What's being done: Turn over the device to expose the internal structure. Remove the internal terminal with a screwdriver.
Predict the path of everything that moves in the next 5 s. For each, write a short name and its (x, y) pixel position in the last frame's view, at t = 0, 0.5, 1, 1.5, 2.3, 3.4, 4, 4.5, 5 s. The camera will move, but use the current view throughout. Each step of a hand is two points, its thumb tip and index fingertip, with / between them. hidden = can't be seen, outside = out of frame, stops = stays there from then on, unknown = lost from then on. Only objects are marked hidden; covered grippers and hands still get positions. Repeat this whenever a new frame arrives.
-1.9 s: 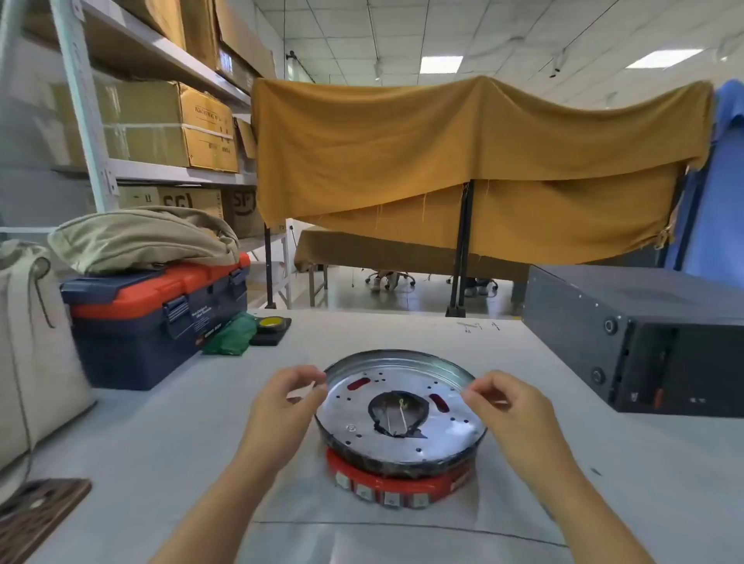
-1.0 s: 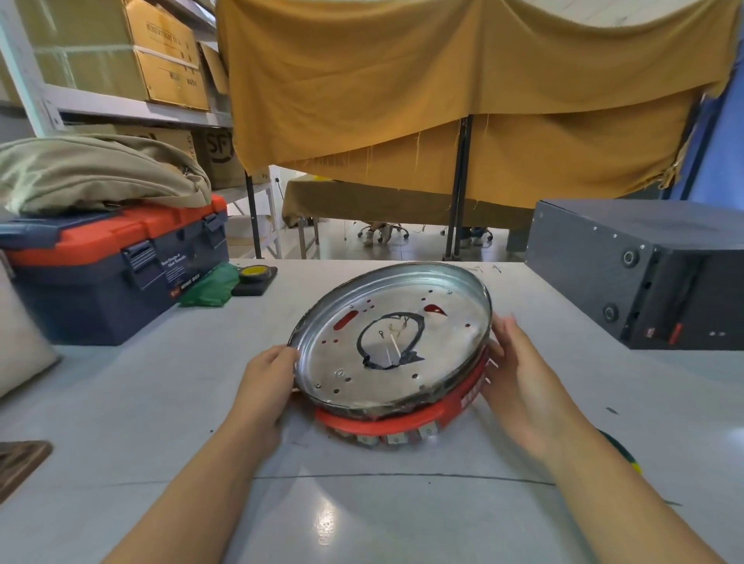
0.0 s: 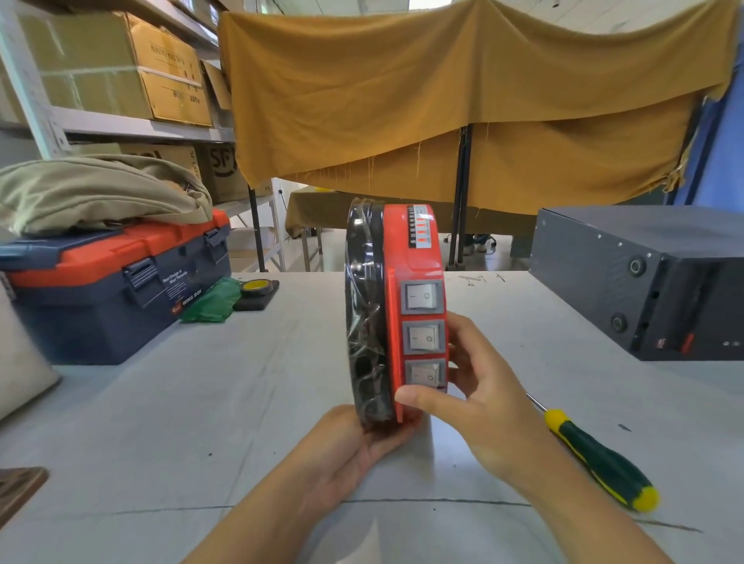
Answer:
round red and black cooker base: (395, 314) (391, 337) (377, 402) (389, 407) (396, 411) (401, 417) (390, 438) (390, 444) (392, 464)
green and yellow screwdriver: (572, 435) (572, 435) (572, 435) (574, 415) (577, 392) (589, 316) (568, 301) (571, 278) (574, 273)
left hand: (403, 399)/(419, 376) (276, 317)/(311, 328) (313, 350)/(315, 353) (315, 363)/(326, 358) (319, 358)/(329, 364) (330, 372)/(334, 354) (317, 371)/(331, 345) (434, 360)/(427, 311) (452, 385)/(454, 334)
right hand: (399, 397)/(411, 314) (390, 398)/(391, 320) (323, 438)/(314, 373) (434, 365)/(424, 360) (554, 362)/(558, 363) (583, 325)/(565, 299) (556, 271)/(542, 298) (570, 239)/(545, 267) (553, 234)/(558, 276)

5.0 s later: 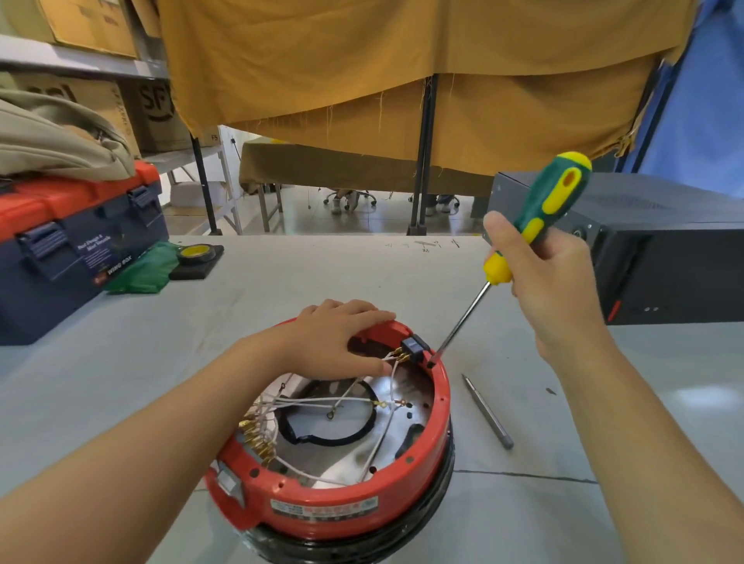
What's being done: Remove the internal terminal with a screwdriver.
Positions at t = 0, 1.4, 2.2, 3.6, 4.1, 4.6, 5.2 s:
green and yellow screwdriver: (509, 254) (483, 252) (450, 252) (485, 253) (492, 255) stops
left hand: (392, 361)/(399, 308) (398, 370)/(412, 319) stops
right hand: (494, 210)/(497, 255) (450, 233)/(473, 257) (415, 243)/(440, 268) (451, 237)/(477, 257) (464, 237)/(487, 250) stops

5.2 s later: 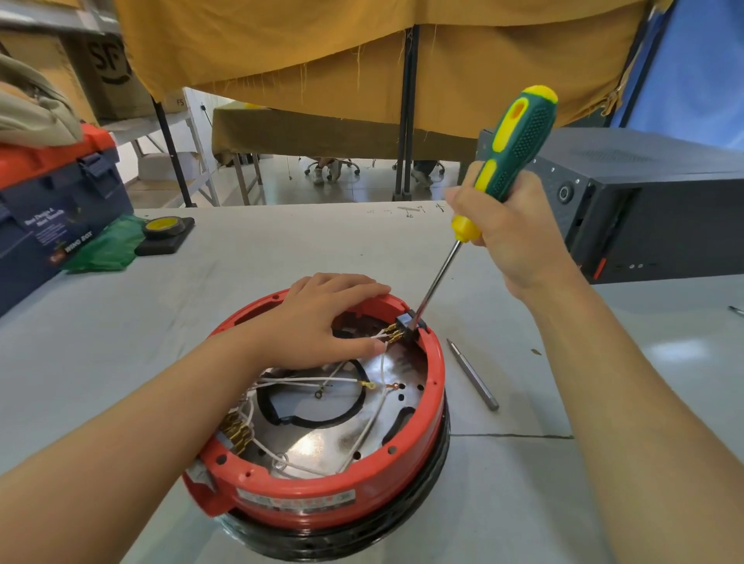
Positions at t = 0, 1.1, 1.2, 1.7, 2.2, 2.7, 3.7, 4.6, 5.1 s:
green and yellow screwdriver: (479, 207) (474, 214) (486, 204) (527, 236) (493, 276) (510, 271) (515, 268) (526, 265) (528, 264)
left hand: (383, 340)/(393, 283) (385, 343)/(395, 284) (385, 343)/(394, 282) (383, 332)/(375, 338) (394, 351)/(383, 366) (378, 297)/(375, 313) (397, 364)/(401, 363) (373, 327)/(370, 322) (385, 365)/(384, 365)
right hand: (442, 189)/(473, 208) (435, 192)/(469, 211) (448, 185)/(480, 207) (495, 199)/(504, 241) (462, 250)/(464, 263) (488, 241)/(483, 251) (491, 239)/(483, 250) (503, 231)/(493, 246) (509, 231)/(498, 244)

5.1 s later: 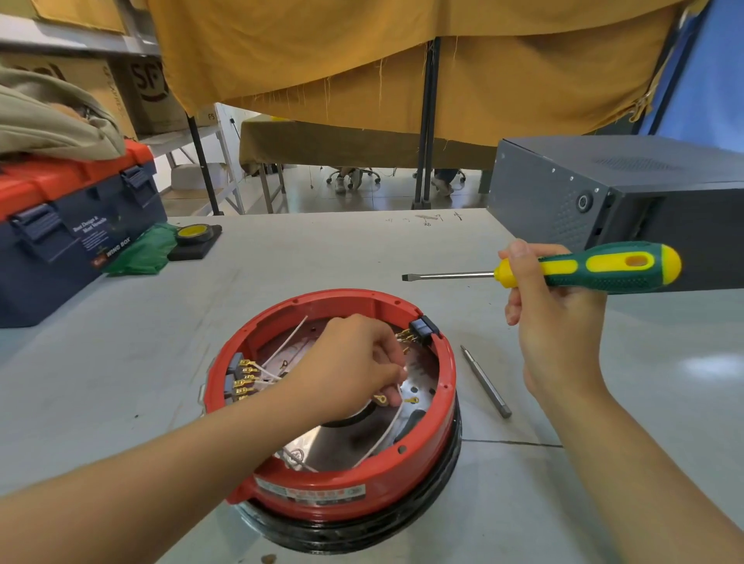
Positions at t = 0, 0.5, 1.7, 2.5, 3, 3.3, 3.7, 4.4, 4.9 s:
green and yellow screwdriver: (539, 272) (540, 272) (520, 207) (441, 213) (413, 224) (427, 217) (427, 215) (463, 218) (449, 213)
left hand: (398, 368)/(397, 367) (402, 385)/(439, 373) (416, 342)/(411, 276) (409, 349)/(412, 284) stops
right hand: (519, 240)/(509, 252) (522, 237)/(511, 255) (487, 187)/(502, 214) (408, 204)/(432, 232) (381, 221)/(423, 243) (392, 215)/(423, 242) (392, 214)/(426, 240) (435, 205)/(451, 225) (417, 203)/(439, 230)

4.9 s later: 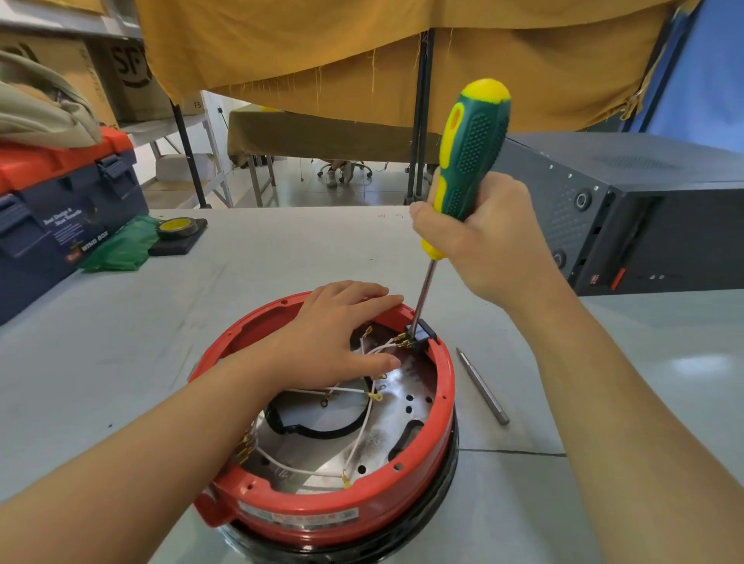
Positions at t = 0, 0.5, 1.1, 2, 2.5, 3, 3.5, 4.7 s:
green and yellow screwdriver: (449, 212) (442, 213) (463, 206) (426, 244) (464, 203) (429, 212) (459, 216) (438, 217)
right hand: (414, 200)/(438, 230) (407, 206)/(439, 232) (424, 195)/(453, 225) (395, 227)/(430, 252) (426, 192)/(450, 228) (394, 209)/(432, 238) (429, 202)/(450, 229) (394, 217)/(433, 246)

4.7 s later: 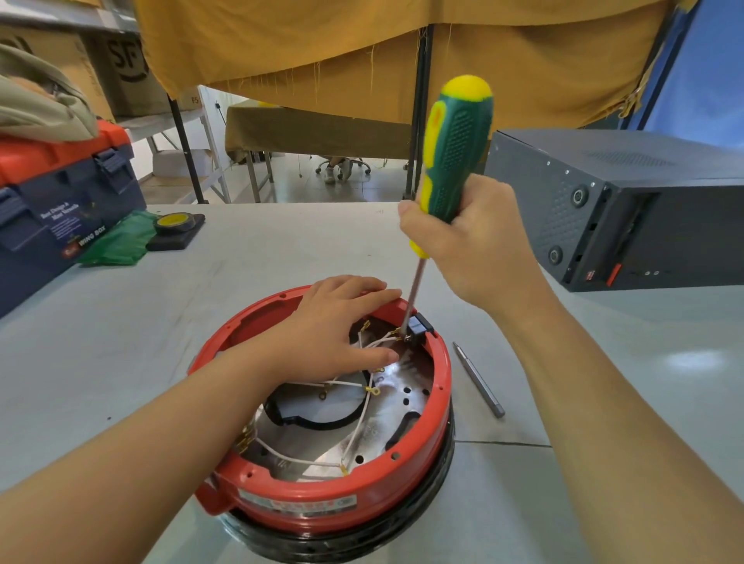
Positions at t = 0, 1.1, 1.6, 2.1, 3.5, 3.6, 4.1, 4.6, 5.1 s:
green and yellow screwdriver: (436, 209) (383, 222) (391, 242) (458, 197) (550, 235) (548, 240) (522, 238) (472, 233) (505, 227)
right hand: (392, 209)/(431, 238) (352, 234)/(404, 246) (357, 236)/(398, 254) (417, 190)/(438, 224) (478, 228)/(484, 268) (475, 232)/(480, 273) (457, 231)/(469, 279) (415, 232)/(447, 271) (448, 227)/(458, 271)

